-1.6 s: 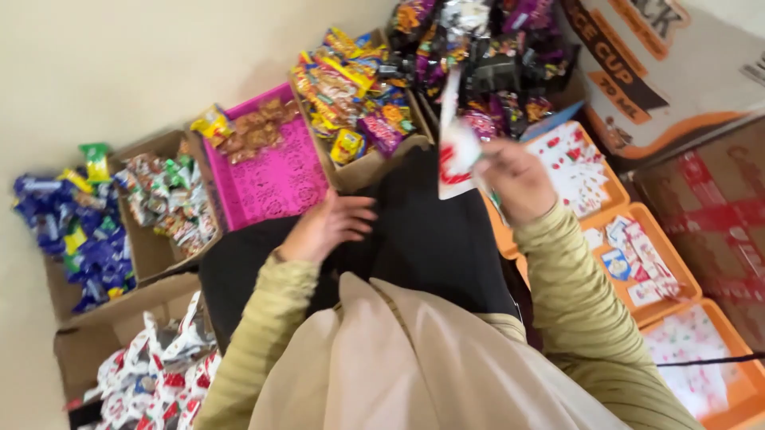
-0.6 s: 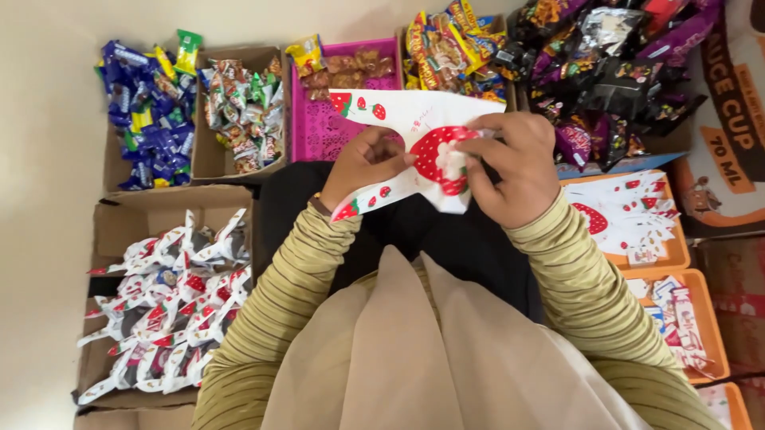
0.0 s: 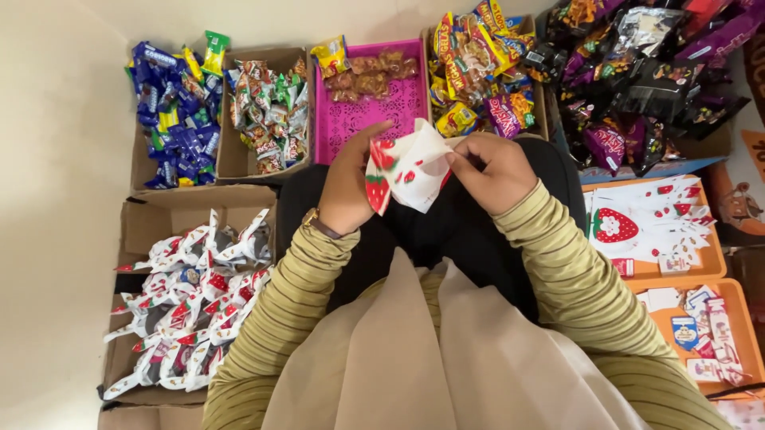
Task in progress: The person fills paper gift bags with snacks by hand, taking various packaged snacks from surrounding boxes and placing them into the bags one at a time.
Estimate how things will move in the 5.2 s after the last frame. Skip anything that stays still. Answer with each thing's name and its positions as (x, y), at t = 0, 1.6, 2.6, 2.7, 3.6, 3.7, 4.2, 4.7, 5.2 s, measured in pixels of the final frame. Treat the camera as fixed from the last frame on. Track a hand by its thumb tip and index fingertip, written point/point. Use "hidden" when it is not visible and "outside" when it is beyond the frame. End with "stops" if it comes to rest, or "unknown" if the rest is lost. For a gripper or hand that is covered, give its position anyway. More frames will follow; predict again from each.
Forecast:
white strawberry-print gift bag: (414, 167) (334, 180) (336, 156) (337, 157) (336, 158) (334, 164) (340, 203) (346, 197) (344, 194)
brown snack in clear wrapper: (365, 66) (365, 66) (358, 70) (364, 70) (334, 160) (328, 168) (338, 181) (338, 195) hidden
left hand: (404, 172)/(387, 116) (296, 152)/(311, 152) (330, 153)/(324, 129) (328, 152)/(322, 125) (316, 142)/(325, 115) (316, 140)/(327, 125) (320, 164)/(333, 154) (330, 178)/(345, 157) (326, 171)/(349, 159)
right hand: (450, 155)/(456, 165) (392, 117)/(388, 114) (361, 79)/(361, 64) (370, 75)/(374, 60) (356, 152)/(365, 144) (350, 161)/(360, 152) (359, 182)/(370, 177) (353, 198)/(351, 191) (371, 220)/(360, 203)

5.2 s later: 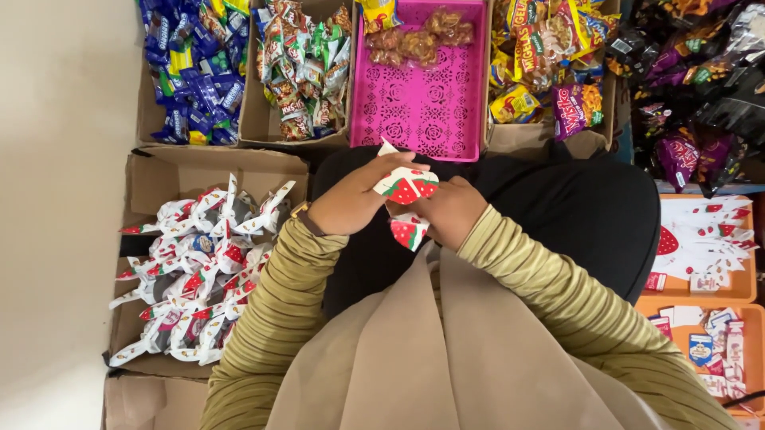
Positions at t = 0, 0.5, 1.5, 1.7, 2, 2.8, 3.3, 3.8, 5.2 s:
white strawberry-print gift bag: (405, 199) (388, 204) (371, 186) (367, 180) (372, 168) (344, 170) (346, 224) (351, 250) (345, 257)
green, white and brown snack packet: hidden hidden hidden hidden hidden (271, 164) (320, 207) (335, 240) hidden
left hand: (401, 181)/(425, 166) (393, 193)/(392, 156) (296, 133)/(293, 123) (292, 127)/(289, 127) (304, 122)/(289, 125) (257, 165)/(243, 133) (328, 220)/(303, 199) (344, 249)/(320, 227) (327, 245)/(321, 198)
right hand: (423, 224)/(414, 205) (410, 221)/(399, 216) (400, 201)/(384, 191) (399, 191)/(379, 184) (398, 182)/(381, 177) (371, 184)/(358, 178) (370, 231)/(350, 225) (374, 250)/(350, 234) (361, 257)/(362, 254)

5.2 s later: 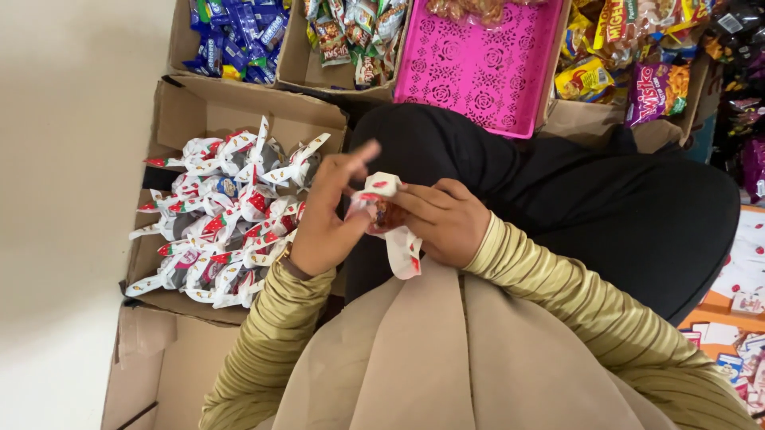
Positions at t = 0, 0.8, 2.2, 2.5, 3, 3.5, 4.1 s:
white strawberry-print gift bag: (392, 222) (398, 230) (401, 203) (406, 138) (392, 118) (393, 132) (396, 192)
blue cookie packet: hidden hidden hidden hidden hidden (251, 50) (250, 68)
left hand: (376, 206)/(379, 151) (391, 206)/(406, 167) (385, 177)/(395, 145) (318, 103)/(324, 88) (267, 58)/(264, 55) (270, 58)/(264, 49) (243, 86)/(197, 59)
right hand: (407, 224)/(407, 222) (409, 243)/(408, 236) (413, 206)/(401, 199) (426, 159)/(410, 148) (408, 140)/(394, 127) (406, 142)/(390, 131) (412, 196)/(394, 190)

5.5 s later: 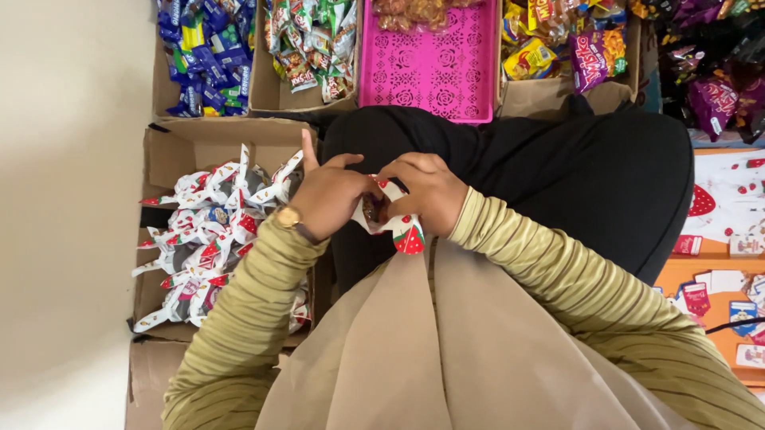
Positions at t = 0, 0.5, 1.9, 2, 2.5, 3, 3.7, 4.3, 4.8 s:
white strawberry-print gift bag: (391, 215) (367, 202) (404, 196) (410, 200) (420, 201) (416, 193) (423, 180) (465, 171) (472, 184)
left hand: (371, 188)/(380, 194) (339, 232)/(333, 150) (385, 200)/(375, 193) (391, 200)/(382, 199) (391, 178)/(387, 175) (370, 164)/(376, 162) (381, 143)/(379, 142) (427, 135)/(437, 140) (432, 133)/(453, 145)
right hand: (384, 217)/(388, 211) (397, 215)/(389, 214) (429, 158)/(422, 159) (436, 154)/(429, 153) (455, 141)/(451, 122) (456, 145)/(444, 140) (451, 145)/(438, 150) (506, 125)/(520, 112) (517, 132)/(506, 127)

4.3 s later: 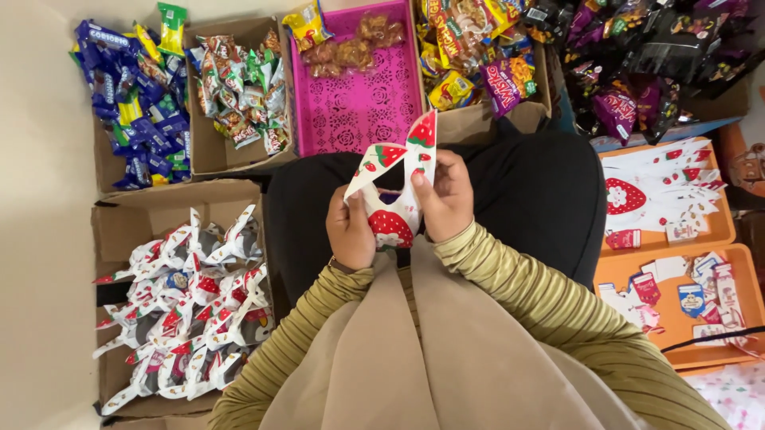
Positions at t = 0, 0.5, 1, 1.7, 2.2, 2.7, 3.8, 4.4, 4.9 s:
white strawberry-print gift bag: (392, 215) (401, 227) (425, 226) (534, 276) (518, 249) (512, 250) (415, 249) stops
small red and white gift tag: hidden hidden hidden (636, 283) (678, 269) (692, 221) (526, 182) (508, 162) (503, 183)
left hand: (352, 186)/(365, 187) (353, 186)/(379, 190) (382, 197)/(394, 198) (517, 226)/(524, 236) (491, 205)/(502, 207) (483, 208)/(497, 210) (391, 224)/(403, 219) (399, 229)/(410, 223) (405, 229)/(416, 224)
right hand: (418, 170)/(429, 156) (432, 173)/(424, 168) (587, 145)/(560, 137) (630, 285)/(664, 286) (663, 273)/(664, 285) (709, 223)/(709, 228) (543, 154)/(559, 121) (526, 170)/(520, 131) (522, 188)/(507, 149)

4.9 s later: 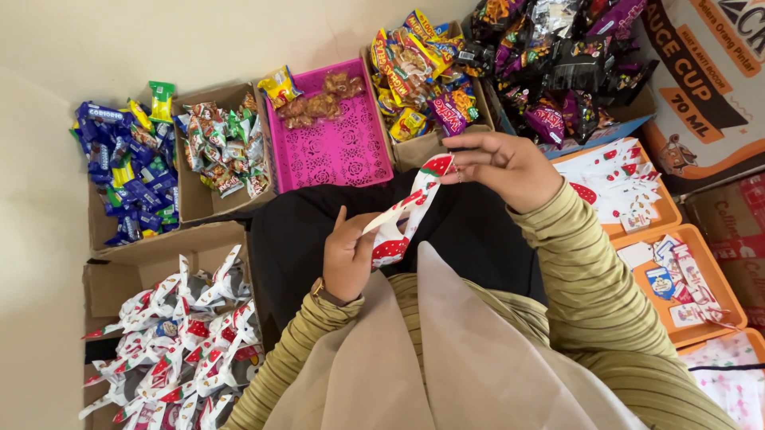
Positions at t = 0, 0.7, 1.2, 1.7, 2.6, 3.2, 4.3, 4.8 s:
white strawberry-print gift bag: (391, 238) (393, 241) (393, 246) (397, 247) (407, 250) (400, 242) (401, 245) (412, 251)
small red and white gift tag: (452, 171) (447, 189) hidden hidden hidden hidden hidden hidden
left hand: (376, 223)/(385, 219) (374, 222)/(385, 219) (364, 227)/(382, 217) (351, 217)/(374, 208) (368, 209)/(388, 201) (364, 205)/(379, 198) (366, 225)/(375, 208) (408, 238)/(402, 213)
right hand: (467, 171)/(448, 140) (447, 179)/(447, 155) (441, 204)/(438, 154) (442, 193)/(432, 189) (468, 174)/(453, 158) (427, 223)/(422, 193) (422, 213)/(416, 190) (427, 213)/(416, 195)

